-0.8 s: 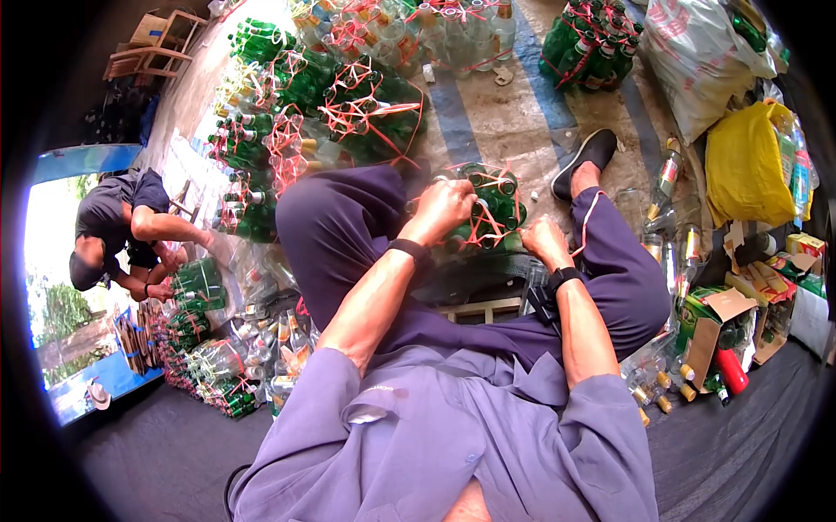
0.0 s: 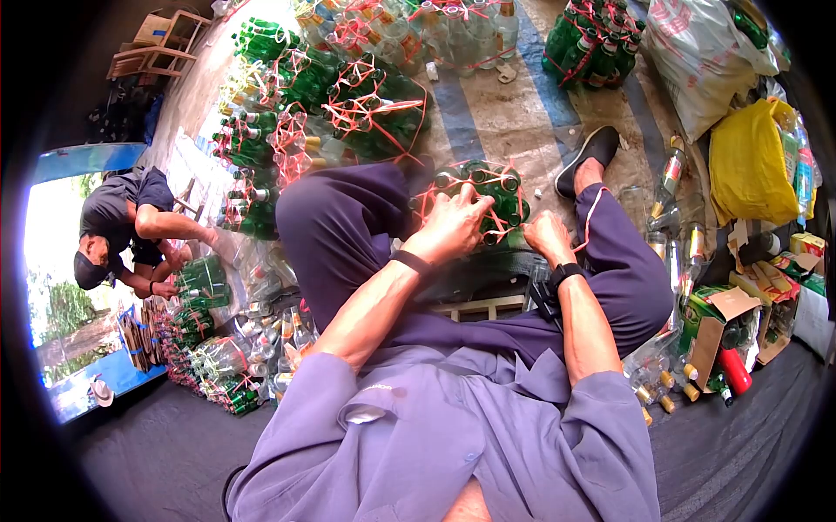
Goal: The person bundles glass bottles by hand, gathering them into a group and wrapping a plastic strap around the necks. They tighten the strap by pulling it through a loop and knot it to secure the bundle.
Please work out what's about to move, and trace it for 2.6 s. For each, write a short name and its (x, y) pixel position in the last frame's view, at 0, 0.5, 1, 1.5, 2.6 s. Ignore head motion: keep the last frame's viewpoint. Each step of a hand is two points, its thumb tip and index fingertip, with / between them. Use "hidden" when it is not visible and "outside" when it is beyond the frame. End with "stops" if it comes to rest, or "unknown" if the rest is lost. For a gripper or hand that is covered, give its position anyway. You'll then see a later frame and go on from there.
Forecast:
left hand: (477, 226)/(488, 199) (476, 227)/(491, 199) (479, 223)/(491, 198) (489, 237)/(491, 195) (495, 237)/(489, 196)

